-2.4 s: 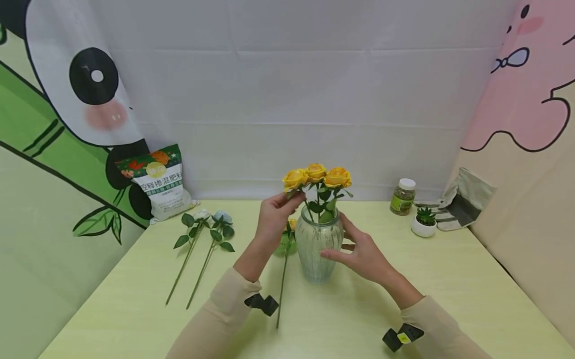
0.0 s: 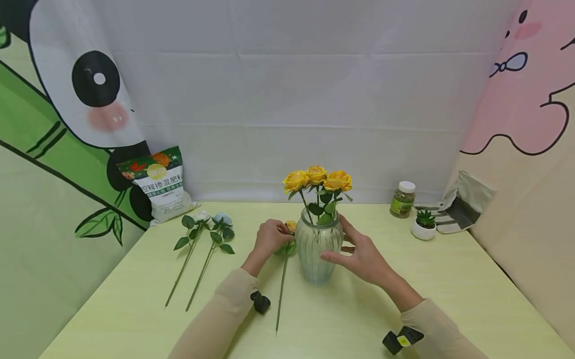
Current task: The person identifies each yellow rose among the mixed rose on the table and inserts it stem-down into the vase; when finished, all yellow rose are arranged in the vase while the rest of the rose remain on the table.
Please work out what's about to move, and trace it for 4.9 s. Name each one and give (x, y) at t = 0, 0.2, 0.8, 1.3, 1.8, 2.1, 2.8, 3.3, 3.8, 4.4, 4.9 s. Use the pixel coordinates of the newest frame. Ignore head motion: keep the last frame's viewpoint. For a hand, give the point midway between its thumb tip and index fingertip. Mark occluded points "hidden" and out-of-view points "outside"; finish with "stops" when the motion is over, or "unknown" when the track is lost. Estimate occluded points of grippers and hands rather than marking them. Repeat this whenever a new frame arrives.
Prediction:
yellow rose: (286, 256) (285, 257) (275, 254) (264, 245) (257, 237) (258, 231) (257, 200) (244, 186) (226, 173) (239, 174) (266, 183)
left hand: (283, 236) (282, 237) (273, 231) (263, 219) (257, 214) (256, 207) (238, 183) (216, 169) (191, 165) (208, 165) (242, 174)

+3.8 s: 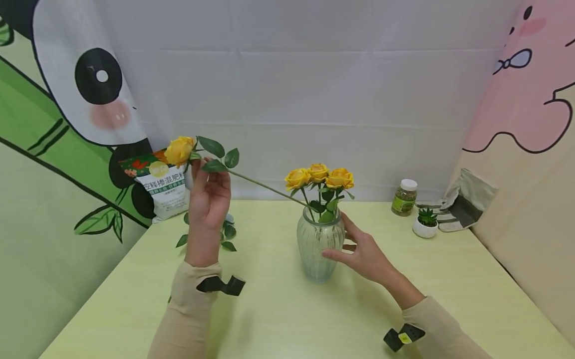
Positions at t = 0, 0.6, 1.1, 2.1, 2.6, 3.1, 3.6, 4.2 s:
yellow rose: (228, 171) (241, 172) (267, 180) (276, 184) (285, 188) (300, 197) (310, 204) (308, 204)
left hand: (193, 162) (210, 163) (244, 172) (254, 173) (262, 173) (278, 183) (290, 190) (298, 194)

